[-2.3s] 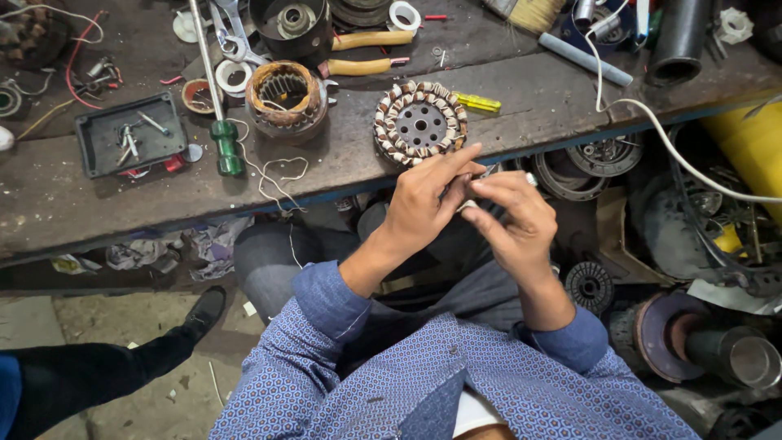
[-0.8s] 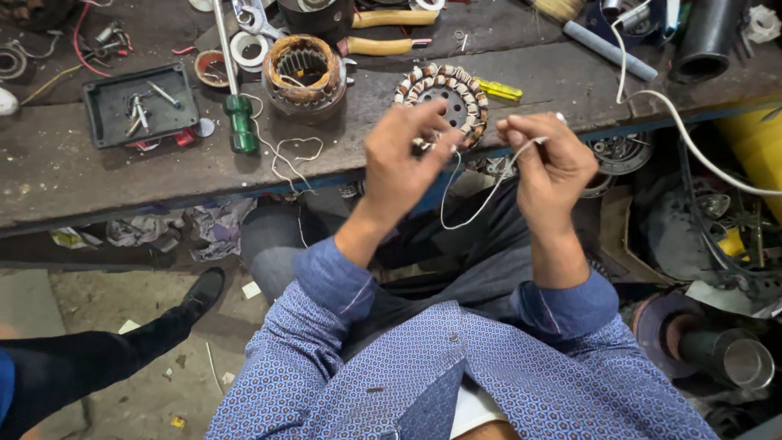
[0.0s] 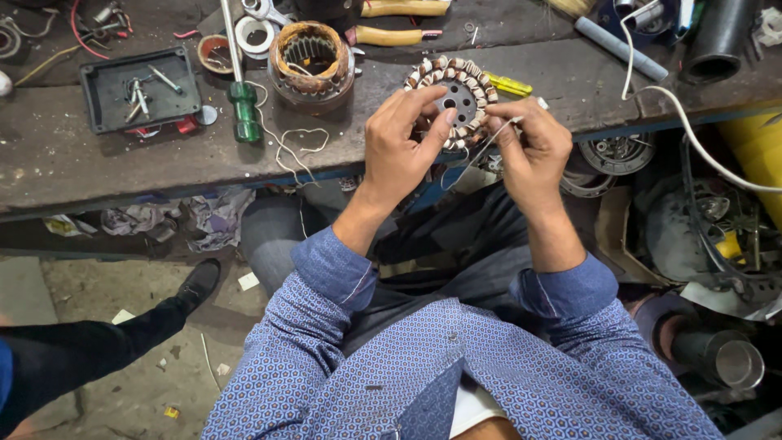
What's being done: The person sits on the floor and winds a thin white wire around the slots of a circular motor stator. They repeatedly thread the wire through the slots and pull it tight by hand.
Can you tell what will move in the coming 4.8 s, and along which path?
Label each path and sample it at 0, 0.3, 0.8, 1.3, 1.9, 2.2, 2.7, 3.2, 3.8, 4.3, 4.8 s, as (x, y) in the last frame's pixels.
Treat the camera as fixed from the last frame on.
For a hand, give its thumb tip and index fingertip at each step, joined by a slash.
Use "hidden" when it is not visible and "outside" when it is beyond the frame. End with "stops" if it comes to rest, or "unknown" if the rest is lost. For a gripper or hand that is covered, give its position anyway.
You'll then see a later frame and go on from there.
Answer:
thin white binding wire: (470, 165) (474, 146) (470, 122) (463, 132) (459, 143) (454, 147) (454, 154) (451, 169) (455, 159) (455, 140) (459, 143)
left hand: (451, 112)/(443, 91) (462, 136)/(461, 96) (469, 153)/(466, 69) (453, 147)/(463, 76) (450, 114)/(445, 107) (448, 112)/(439, 108) (455, 127)/(447, 124) (452, 133)/(452, 126) (451, 135)/(452, 117) (455, 139)/(450, 118) (454, 152)/(458, 141)
right hand: (492, 116)/(492, 110) (484, 106)/(478, 96) (475, 104)/(466, 97) (461, 106)/(458, 99) (461, 108)/(456, 103) (458, 115)/(456, 106) (448, 166)/(462, 156) (468, 158)/(459, 161) (463, 161)/(455, 170) (453, 154)/(459, 158) (465, 165)/(468, 159)

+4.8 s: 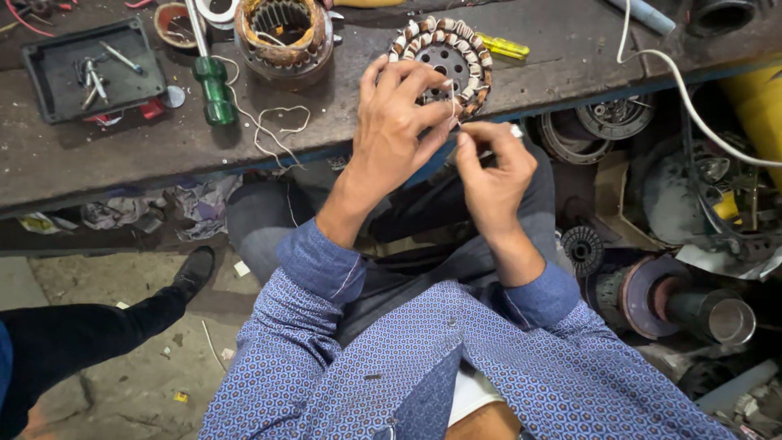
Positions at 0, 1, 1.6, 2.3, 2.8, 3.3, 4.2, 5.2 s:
thin white binding wire: (455, 112) (449, 111) (452, 121) (445, 115) (448, 127) stops
left hand: (450, 124)/(454, 111) (446, 125)/(446, 116) (445, 110)/(451, 74) (436, 102)/(432, 87) (438, 105)/(427, 100) (442, 109)/(431, 107) (443, 112)/(434, 109) (446, 116)/(436, 110)
right hand: (461, 137)/(465, 130) (453, 134)/(467, 127) (447, 137)/(456, 134) (445, 134)/(453, 139) (445, 139)/(454, 143) (442, 143)/(447, 140) (447, 137)/(446, 137) (449, 137)/(450, 143)

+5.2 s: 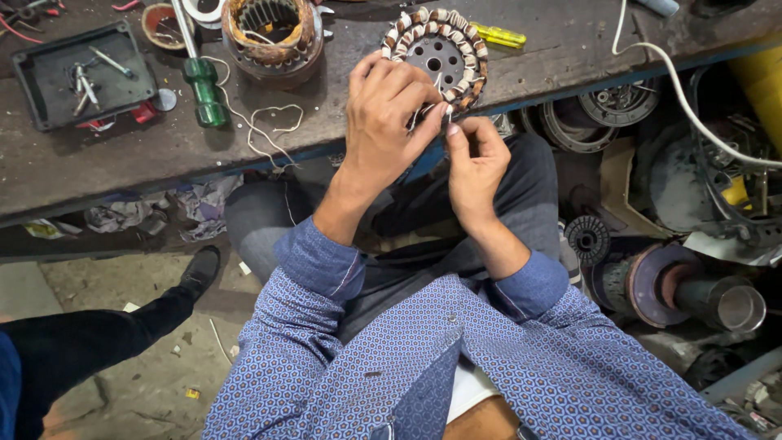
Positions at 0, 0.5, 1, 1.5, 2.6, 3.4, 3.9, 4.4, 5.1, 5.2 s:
thin white binding wire: (448, 119) (447, 126) (446, 121) (450, 125) (442, 124) (435, 145) (438, 165) (443, 121) stops
left hand: (444, 109)/(434, 103) (441, 108)/(431, 102) (441, 108)/(432, 105) (442, 104)/(430, 102) (442, 105)/(429, 102) (442, 104)/(431, 101) (442, 105)/(430, 102) (446, 111)/(432, 107) (444, 133)/(440, 111) (443, 131)/(439, 110)
right hand: (449, 129)/(450, 136) (446, 142)/(440, 154) (444, 128)/(433, 136) (452, 132)/(441, 146) (428, 139)/(438, 149) (445, 125)/(431, 146) (461, 128)/(455, 144) (429, 142)/(439, 148) (460, 147)/(466, 137) (460, 137)/(468, 129)

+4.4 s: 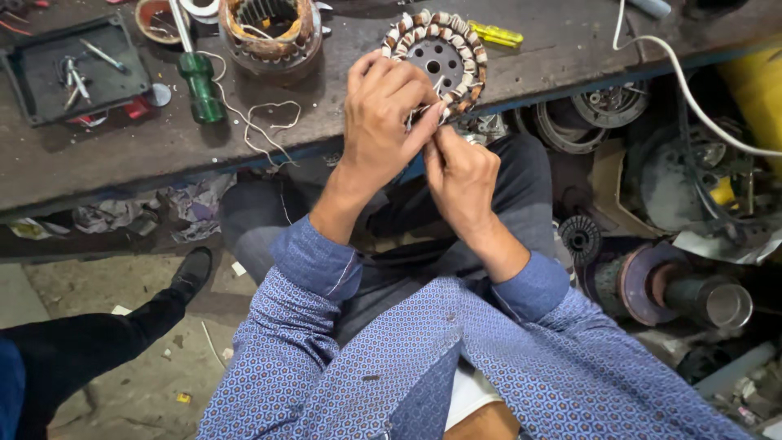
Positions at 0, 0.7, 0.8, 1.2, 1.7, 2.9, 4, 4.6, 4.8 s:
round flat motor stator with white-bound copper coils: (434, 65) (431, 66) (431, 66) (432, 62) (437, 59) (428, 63) (421, 111) (418, 103) (424, 71)
thin white binding wire: (437, 116) (443, 122) (438, 121) (427, 122) (429, 123) (438, 119) (422, 142) (418, 155) (424, 123)
left hand: (440, 105)/(427, 101) (439, 128)/(435, 106) (438, 126)/(434, 105) (436, 122)/(432, 105) (440, 143)/(400, 128) (432, 123)/(424, 115) (422, 140)/(413, 134) (413, 136)/(403, 130) (414, 121)/(406, 114)
right hand: (424, 137)/(434, 144) (455, 142)/(461, 132) (455, 132)/(462, 124) (449, 125)/(458, 119) (478, 129)/(488, 119) (435, 137)/(442, 128) (427, 144)/(442, 149) (427, 127)/(445, 140) (437, 122)/(450, 127)

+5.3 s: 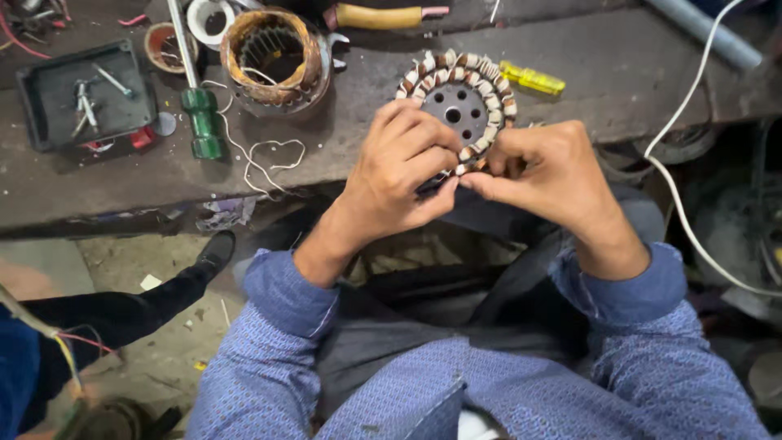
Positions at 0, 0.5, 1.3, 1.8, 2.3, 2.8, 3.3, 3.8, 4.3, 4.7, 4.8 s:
thin white binding wire: (457, 175) (456, 180) (449, 170) (447, 171) (448, 177) (446, 179) (444, 173) (440, 170) (445, 173) stops
left hand: (451, 188)/(447, 170) (458, 185)/(450, 170) (452, 179)/(446, 159) (454, 180)/(445, 178) (453, 185)/(443, 181) (446, 187)/(438, 188) (448, 182)/(441, 179) stops
right hand: (471, 184)/(502, 178) (464, 183)/(503, 175) (462, 172)/(494, 172) (475, 156)/(493, 165) (469, 166)/(496, 173) (471, 168)/(489, 173) (458, 166)/(473, 165) (447, 169)/(471, 164) (451, 172)/(472, 171) (461, 171)/(478, 172) (459, 172)/(477, 171)

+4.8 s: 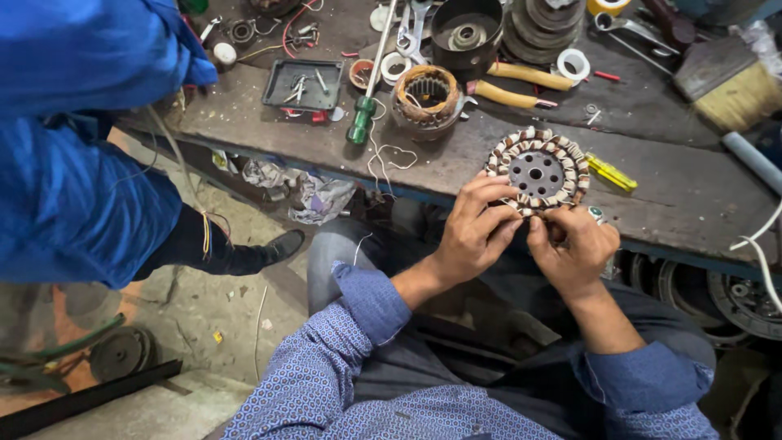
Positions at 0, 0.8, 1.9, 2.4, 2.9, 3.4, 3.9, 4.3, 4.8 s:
thin white binding wire: (523, 213) (523, 213) (518, 210) (519, 211) (520, 221) (515, 206) (507, 240) (499, 239) (517, 259)
left hand: (519, 222)/(515, 211) (515, 220)/(513, 212) (512, 215)/(513, 207) (511, 214)/(511, 206) (511, 207)/(508, 179) (507, 203)/(496, 200) (510, 220)/(502, 216) (499, 210)/(497, 211) (502, 211)/(512, 178)
right hand: (532, 215)/(548, 216) (535, 220)/(552, 220) (521, 220)/(525, 212) (529, 217)/(534, 211) (536, 232)/(542, 224) (505, 263)/(508, 252) (482, 310)/(478, 308) (469, 318)/(467, 316) (452, 345)/(452, 345)

